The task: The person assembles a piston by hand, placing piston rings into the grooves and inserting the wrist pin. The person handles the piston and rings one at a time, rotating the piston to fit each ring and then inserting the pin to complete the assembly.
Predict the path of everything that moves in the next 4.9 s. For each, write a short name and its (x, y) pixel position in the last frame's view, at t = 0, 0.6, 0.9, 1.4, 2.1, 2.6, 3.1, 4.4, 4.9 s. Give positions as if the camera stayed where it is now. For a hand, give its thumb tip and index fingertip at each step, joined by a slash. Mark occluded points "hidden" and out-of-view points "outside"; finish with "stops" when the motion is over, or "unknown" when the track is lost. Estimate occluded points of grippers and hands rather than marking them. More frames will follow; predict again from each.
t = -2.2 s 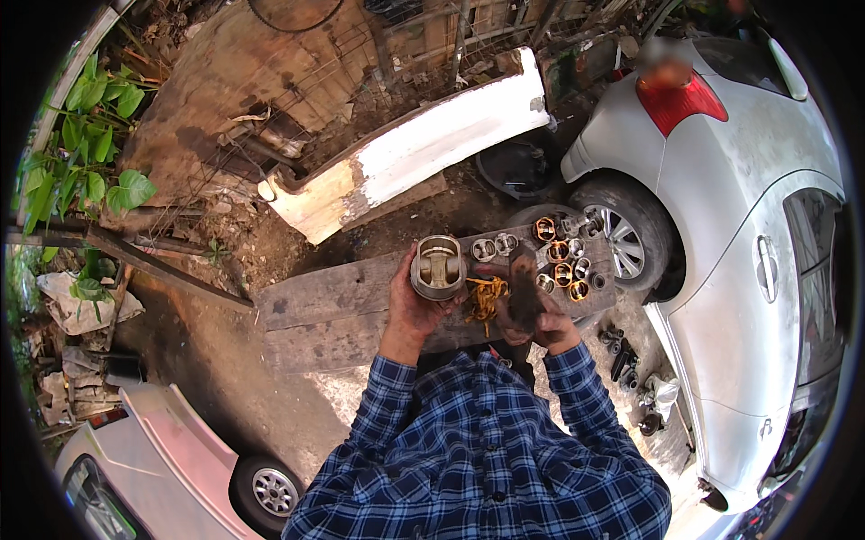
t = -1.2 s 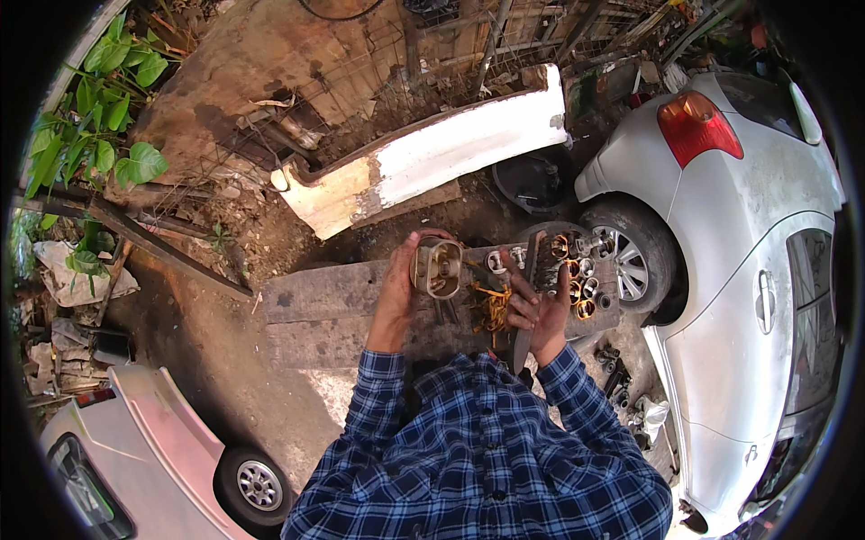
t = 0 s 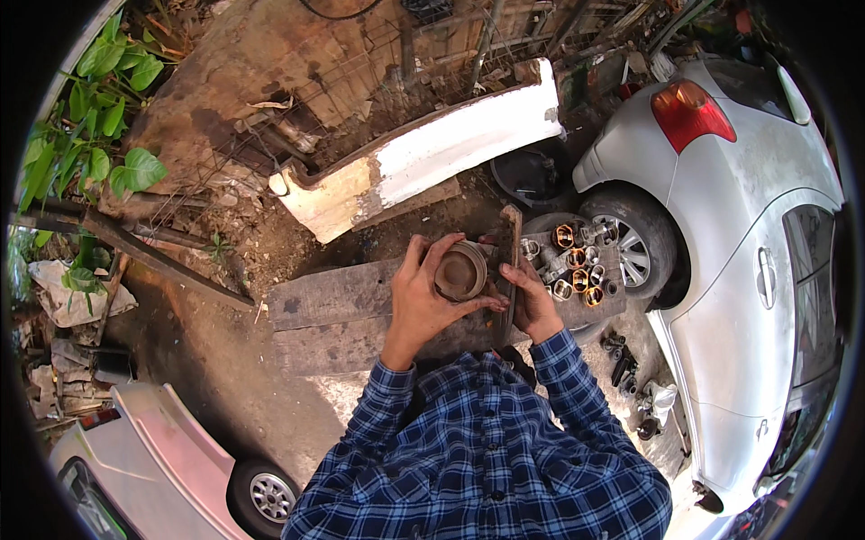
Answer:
metal piston: (458, 271) (454, 273) (451, 269) (482, 257) (522, 259) (544, 263) (543, 271) (531, 278) (524, 276)
wooden-handled wire brush: (510, 270) (496, 285) (537, 277) (560, 269) (571, 284) (589, 284) (591, 294) (578, 303) (578, 291)
left hand: (493, 300)/(460, 236) (479, 319)/(448, 233) (483, 311)/(442, 234) (475, 297)/(462, 229) (501, 237)/(510, 227) (535, 241)/(538, 235) (518, 241)/(534, 242) (508, 248)/(524, 250) (499, 244)/(514, 247)
right hand: (503, 265)/(491, 244) (500, 277)/(486, 269) (550, 259)/(528, 252) (557, 278)/(557, 250) (576, 267)/(576, 252) (592, 275)/(592, 259) (600, 280)/(599, 260) (579, 288)/(576, 271) (571, 285)/(573, 267)

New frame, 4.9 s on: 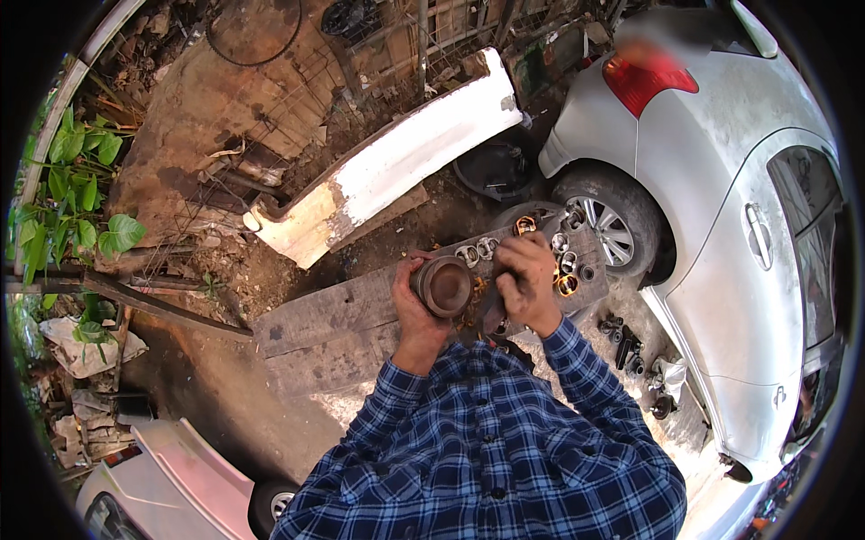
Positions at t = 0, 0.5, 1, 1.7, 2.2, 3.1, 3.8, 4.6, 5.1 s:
metal piston: (442, 286) (445, 291) (443, 285) (439, 288) (444, 289) (440, 290) (435, 296) (429, 263) (416, 266)
wooden-handled wire brush: (503, 294) (492, 307) (494, 301) (488, 293) (502, 274) (478, 292) (476, 285) (497, 286) (461, 289)
left hand: (411, 259)/(428, 259) (418, 263)/(433, 263) (418, 262)/(433, 260) (412, 259)/(426, 258) (416, 262)/(428, 260) (424, 263)/(435, 266) (414, 267)/(428, 270) (408, 258)/(413, 245) (417, 267)/(411, 247)
right hand: (495, 289)/(495, 270) (481, 305)/(480, 288) (495, 294)/(497, 280) (486, 283)/(488, 270) (502, 271)/(505, 261) (473, 287)/(467, 270) (473, 277)/(469, 262) (492, 265)/(508, 244) (454, 287)/(487, 248)

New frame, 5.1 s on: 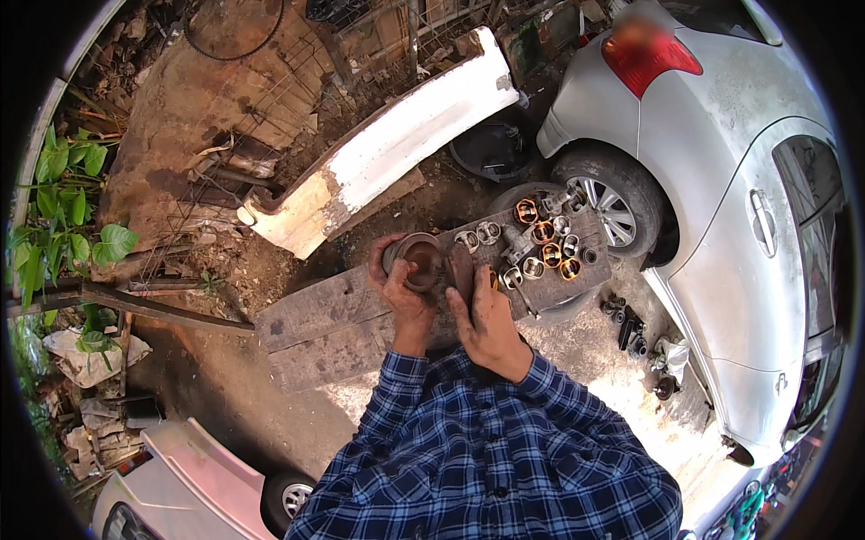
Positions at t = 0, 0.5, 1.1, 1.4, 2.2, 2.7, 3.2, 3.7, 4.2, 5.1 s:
metal piston: (415, 262) (418, 253) (414, 257) (421, 263) (424, 271) (432, 275) (422, 267) (429, 267) (434, 269) (434, 277)
wooden-handled wire brush: (462, 286) (468, 275) (450, 277) (462, 270) (469, 281) (518, 243) (506, 260) (478, 274) (473, 268) (482, 267)
left hand: (415, 263)/(409, 242) (422, 256)/(418, 235) (415, 259)/(413, 238) (418, 263)/(414, 243) (434, 278)/(429, 262) (423, 275)/(416, 253) (399, 249)/(414, 243) (408, 248)/(418, 242) (420, 251)/(425, 241) (432, 264)/(423, 255)
right hand: (455, 283)/(489, 243) (462, 260)/(485, 238) (448, 264)/(469, 234) (449, 271)/(478, 228) (458, 285)/(490, 237) (506, 226)/(527, 205) (495, 259)/(514, 231) (461, 279)/(496, 237) (457, 286)/(489, 242) (465, 277)/(495, 233)

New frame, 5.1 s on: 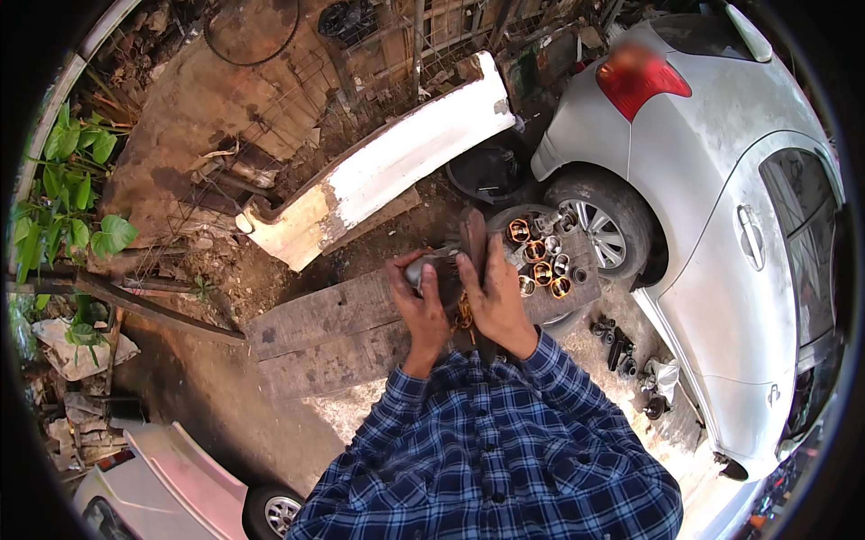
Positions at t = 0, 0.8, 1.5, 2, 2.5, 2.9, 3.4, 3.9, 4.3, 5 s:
metal piston: (430, 274) (429, 270) (426, 268) (425, 285) (415, 277) (434, 282) (429, 274) (420, 267) (435, 270) (419, 257)
wooden-handled wire brush: (476, 267) (482, 266) (473, 276) (466, 267) (457, 285) (474, 256) (471, 261) (460, 276) (477, 244) (466, 275)
left hand: (428, 261)/(420, 254) (436, 262)/(419, 248) (412, 261)/(416, 249) (405, 267)/(424, 260) (399, 261)/(421, 258) (415, 259)/(434, 258) (410, 254)/(427, 250) (402, 249)/(420, 248) (419, 247)/(436, 248) (400, 236)/(417, 232)
right hand: (458, 277)/(488, 236) (474, 246)/(494, 222) (467, 257)/(487, 228) (459, 264)/(483, 228) (450, 270)/(469, 228) (468, 243)/(488, 217) (465, 246)/(479, 228) (459, 246)/(470, 228) (466, 237)/(474, 225) (457, 253)/(479, 221)

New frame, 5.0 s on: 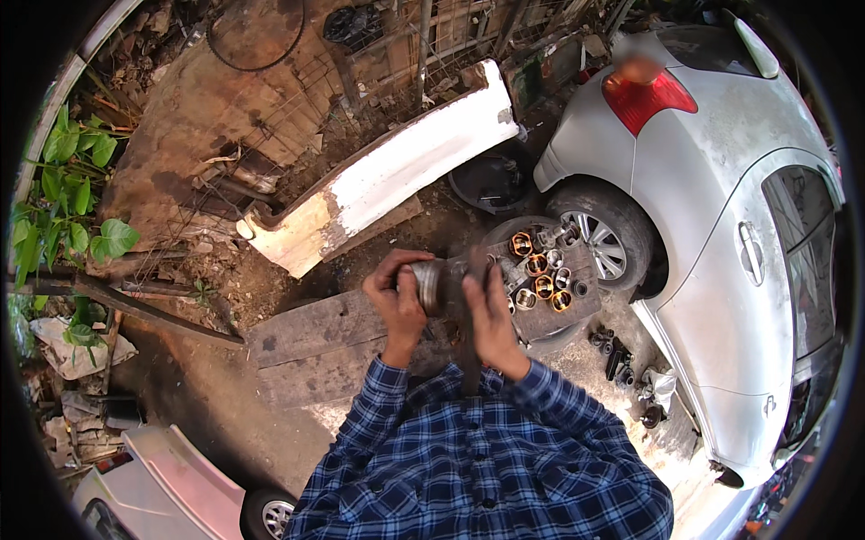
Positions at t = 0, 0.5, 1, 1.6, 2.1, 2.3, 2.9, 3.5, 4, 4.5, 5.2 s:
metal piston: (427, 286) (427, 299) (438, 305) (458, 302) (462, 297) (444, 286) (442, 304) (454, 308) (440, 301) (447, 302) (459, 316)
wooden-handled wire brush: (473, 304) (474, 318) (538, 280) (517, 271) (517, 291) (499, 321) (544, 284) (495, 316) (472, 319) (480, 312) (479, 295)
left hand: (409, 266)/(425, 261) (407, 276)/(427, 273) (404, 274)/(419, 279) (426, 274)/(446, 273) (443, 275)/(448, 269) (439, 276)/(440, 267) (396, 274)/(430, 271) (444, 281)/(456, 280) (420, 270)/(438, 276) (435, 270)/(450, 272) (427, 275)/(443, 281)
right hand: (465, 283)/(487, 249) (474, 309)/(492, 257) (551, 254)/(545, 245) (493, 294)/(520, 263) (497, 296)/(533, 261) (494, 305)/(531, 265) (534, 285)/(555, 256) (480, 324)/(503, 288) (464, 321)/(489, 278) stops

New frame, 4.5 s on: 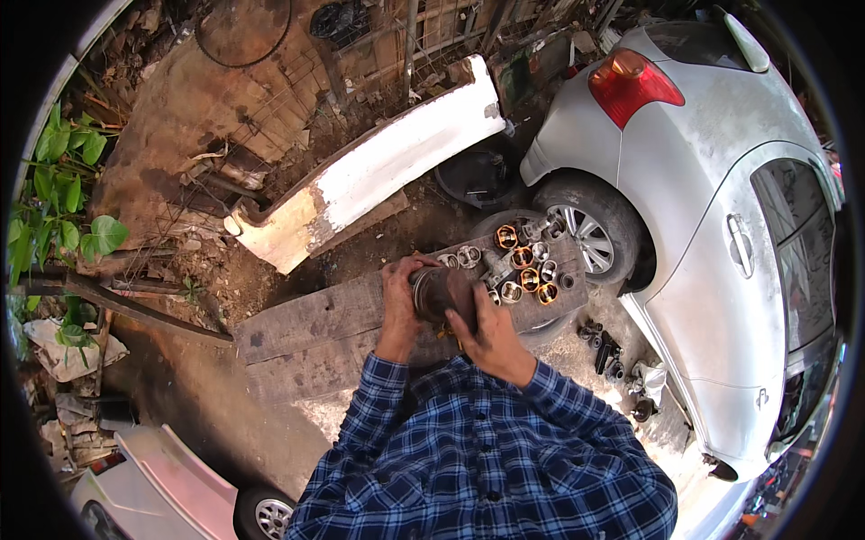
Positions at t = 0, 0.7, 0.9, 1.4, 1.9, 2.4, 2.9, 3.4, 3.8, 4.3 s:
metal piston: (428, 293) (441, 308) (418, 295) (415, 303) (435, 312) (446, 312) (435, 301) (384, 289) (404, 279) (415, 287)
wooden-handled wire brush: (459, 301) (458, 284) (449, 307) (445, 299) (447, 291) (464, 304) (455, 307) (496, 281) (495, 292) (487, 293)
left hand: (416, 260)/(431, 262) (409, 266)/(425, 273) (410, 266)/(422, 266) (397, 273)/(409, 271) (401, 278)/(414, 278) (423, 276)/(438, 282) (411, 276)/(419, 274) (354, 261)/(373, 256) (376, 263)/(403, 259) (386, 272)/(418, 263)
right hand: (449, 313)/(479, 270) (447, 314)/(475, 267) (439, 325)/(464, 275) (436, 316)/(451, 270) (440, 317)/(456, 270) (454, 324)/(469, 279) (448, 322)/(464, 274) (486, 292)/(508, 254) (483, 298)/(499, 273) (474, 301)/(492, 269)

